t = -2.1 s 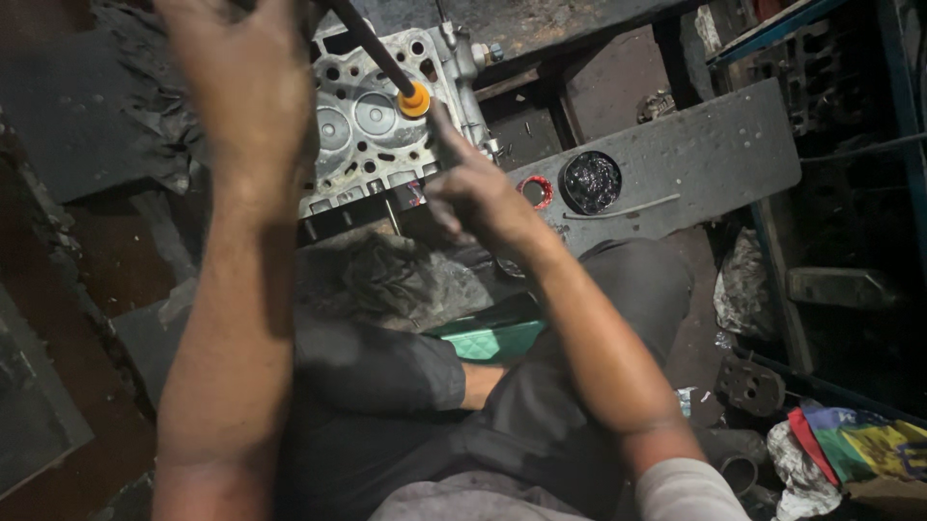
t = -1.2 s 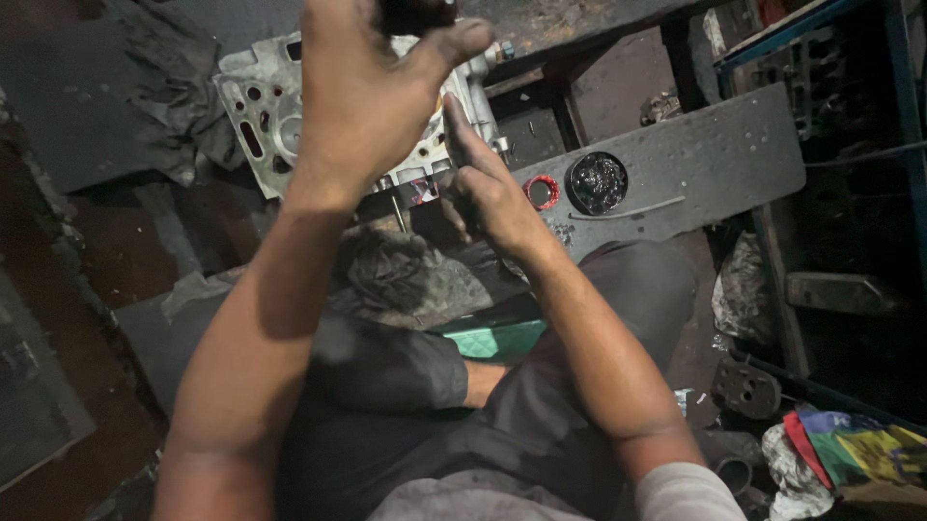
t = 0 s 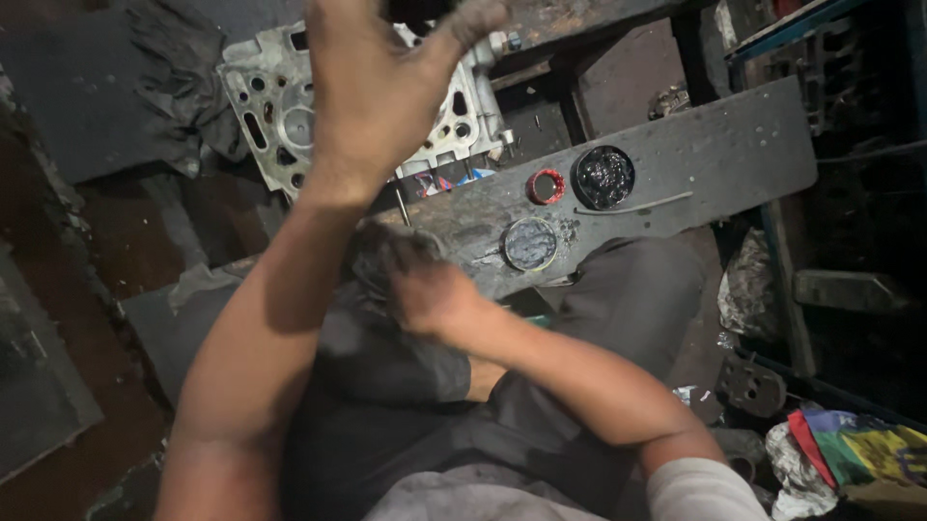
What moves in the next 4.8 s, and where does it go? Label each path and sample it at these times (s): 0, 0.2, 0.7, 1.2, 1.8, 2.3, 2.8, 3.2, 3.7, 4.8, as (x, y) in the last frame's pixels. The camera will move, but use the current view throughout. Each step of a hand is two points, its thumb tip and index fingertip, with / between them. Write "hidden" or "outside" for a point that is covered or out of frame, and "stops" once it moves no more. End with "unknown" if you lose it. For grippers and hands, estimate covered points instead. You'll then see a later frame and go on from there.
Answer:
valve lapping stick with orange suction cup: (422, 70) (426, 79) (435, 103) (436, 91) (436, 80) (432, 72) hidden hidden hidden (420, 92)
crumpled grey-green rag: (385, 260) (377, 257) (376, 270) (356, 328) stops
left hand: (492, 12)/outside (478, 19)/(460, 5) (500, 52)/outside outside (511, 132)/outside (533, 112)/outside outside outside outside outside
right hand: (402, 302)/(390, 259) (394, 292)/(387, 269) (370, 300)/(375, 249) outside outside outside (460, 21)/outside outside (437, 57)/(444, 14) outside/(416, 54)

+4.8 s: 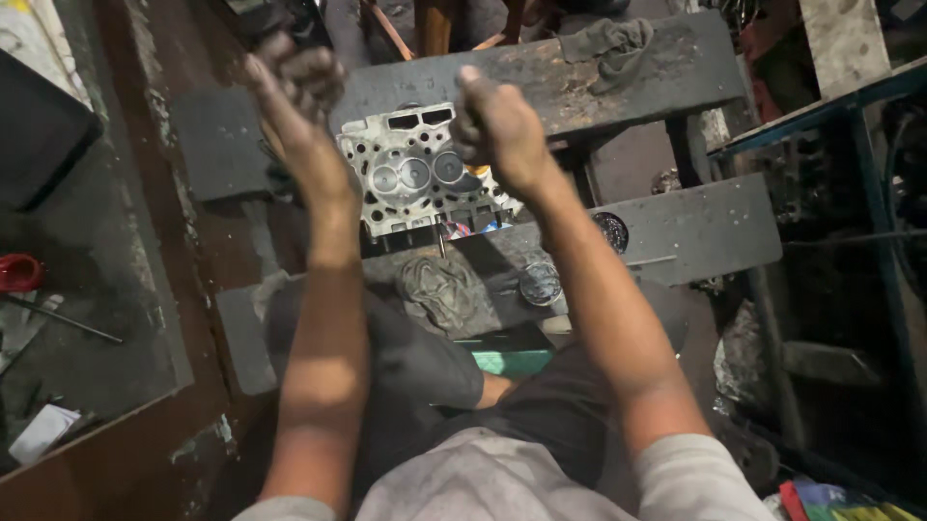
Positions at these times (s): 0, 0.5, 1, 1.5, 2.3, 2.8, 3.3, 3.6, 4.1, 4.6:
valve lapping stick with orange suction cup: (481, 159) (487, 146) (501, 142) (500, 129) (508, 138) (476, 148) (516, 148) (507, 141) (515, 144) (525, 147)
left hand: (255, 73)/(299, 43) (364, 103)/(393, 89) (558, 204)/(515, 119) (526, 153)/(491, 66) (547, 204)/(509, 127) (273, 93)/(293, 73) (496, 147)/(479, 109) (548, 150)/(505, 83) (557, 193)/(534, 121) (569, 232)/(522, 150)
right hand: (472, 67)/(480, 133) (503, 44)/(502, 110) (578, 13)/outside (566, 51)/(550, 26) (585, 17)/outside (505, 66)/(505, 127) (582, 32)/(520, 24) (564, 45)/(556, 16) (547, 70)/(575, 22) (594, 21)/(566, 24)

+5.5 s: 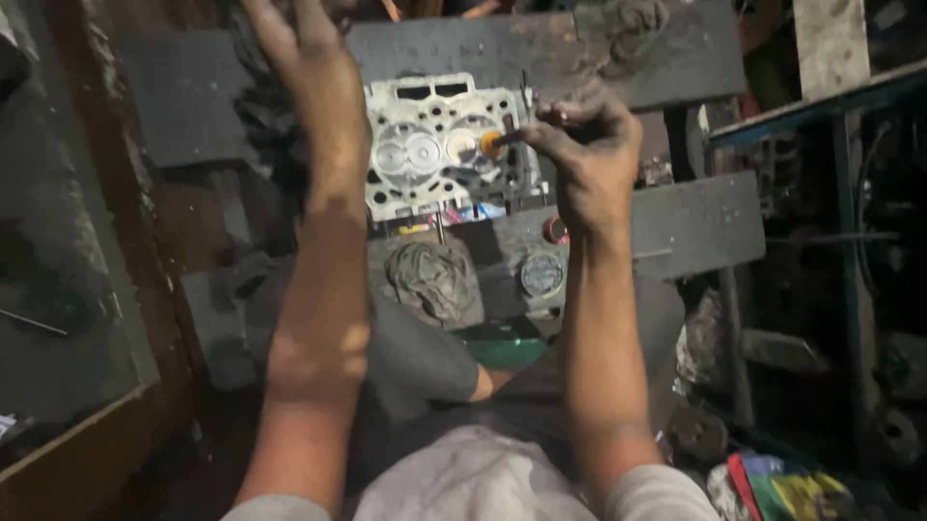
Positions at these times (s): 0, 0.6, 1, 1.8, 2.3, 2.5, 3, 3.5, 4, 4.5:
valve lapping stick with orange suction cup: (527, 133) (523, 130) (518, 130) (513, 124) (510, 126) (516, 111) (513, 126) (515, 129) (513, 123) (520, 126)
right hand: (529, 123)/(560, 111) (518, 138)/(534, 122) (549, 109)/(542, 103) (535, 112)/(576, 104) (518, 119)/(525, 100) (539, 108)/(543, 87) (498, 123)/(532, 120) (538, 109)/(538, 106) (520, 123)/(550, 112) (514, 127)/(526, 109)

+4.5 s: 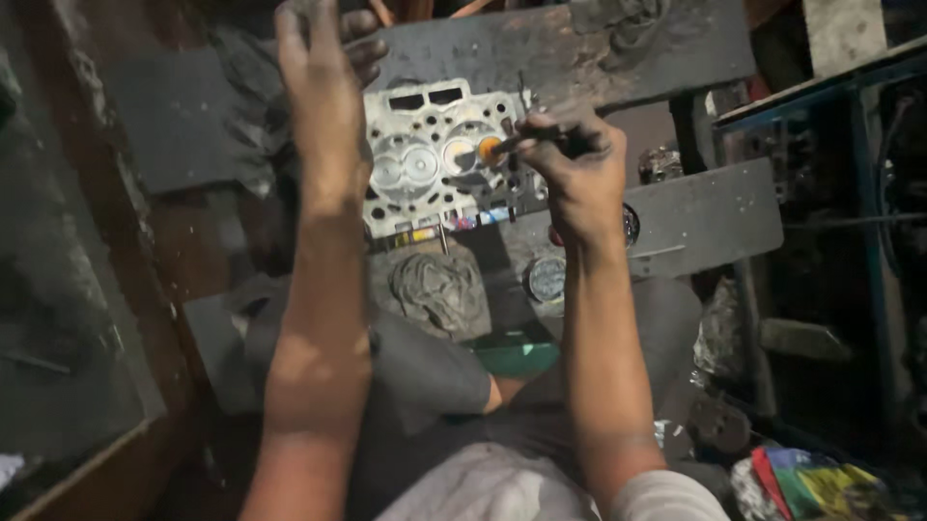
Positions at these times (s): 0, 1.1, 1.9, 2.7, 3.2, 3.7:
left hand: outside/(338, 4) outside (325, 5)/(346, 8) (321, 1)/(342, 1) (319, 3)/outside (328, 9)/(354, 16)
right hand: (521, 140)/(532, 120) (557, 126)/(575, 113) (524, 141)/(536, 102) (519, 143)/(544, 130) (535, 124)/(521, 109) (587, 57)/(574, 129)

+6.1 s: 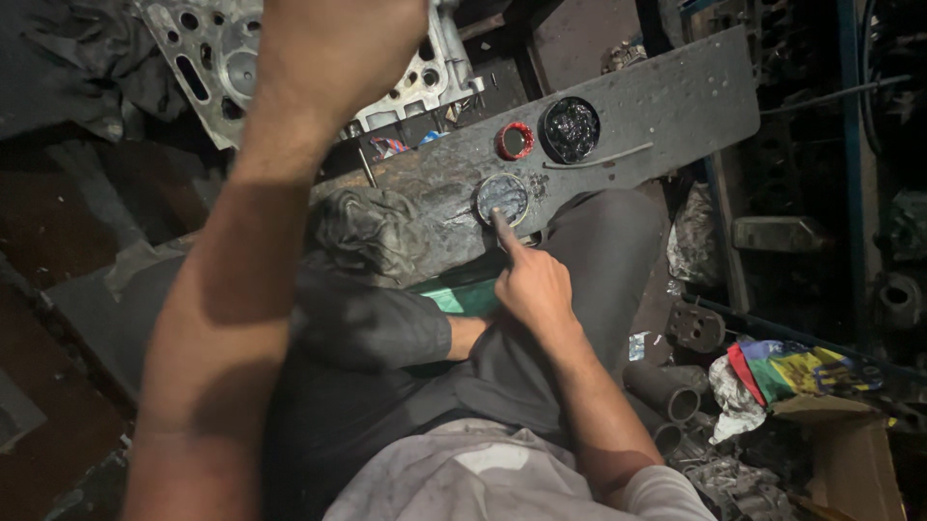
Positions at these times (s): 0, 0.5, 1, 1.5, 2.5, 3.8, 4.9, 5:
right hand: (515, 273)/(497, 207) (516, 268)/(507, 201) (461, 134)/(444, 22) (438, 101)/(419, 1) (424, 112)/(413, 2) (434, 109)/outside (462, 100)/outside (455, 100)/outside

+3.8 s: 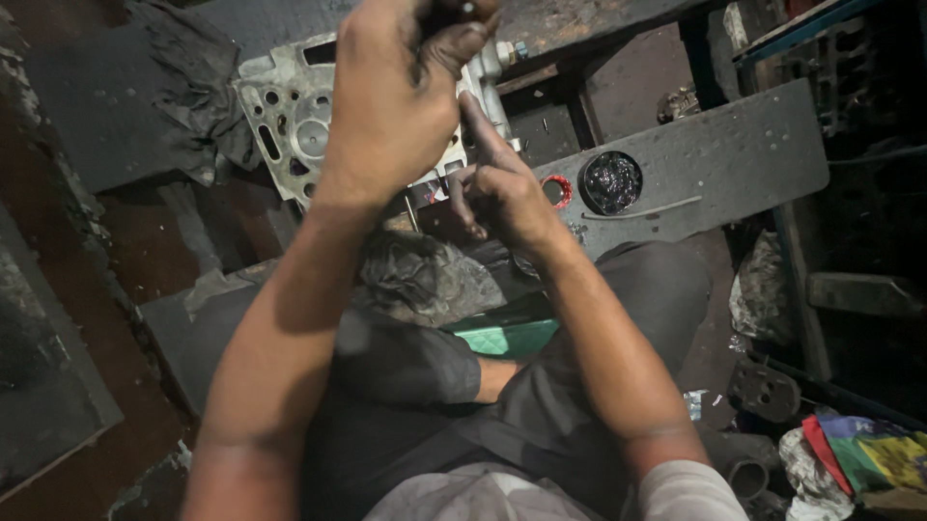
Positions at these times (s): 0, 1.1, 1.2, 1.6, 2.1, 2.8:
valve lapping stick with orange suction cup: (466, 12) (427, 60) (441, 99) (451, 77) (450, 81) (448, 31)
crumpled grey-green rag: (426, 279) (426, 279) (426, 279) (426, 279) (426, 279) (399, 279)
left hand: (478, 27)/(483, 13) outside (497, 18)/outside (486, 15)/outside (484, 1)/outside (501, 44)/(470, 19)
right hand: (476, 185)/(463, 92) (501, 182)/(485, 69) (495, 180)/(480, 75) (472, 184)/(464, 84) (463, 183)/(465, 85) (419, 314)/(410, 282)

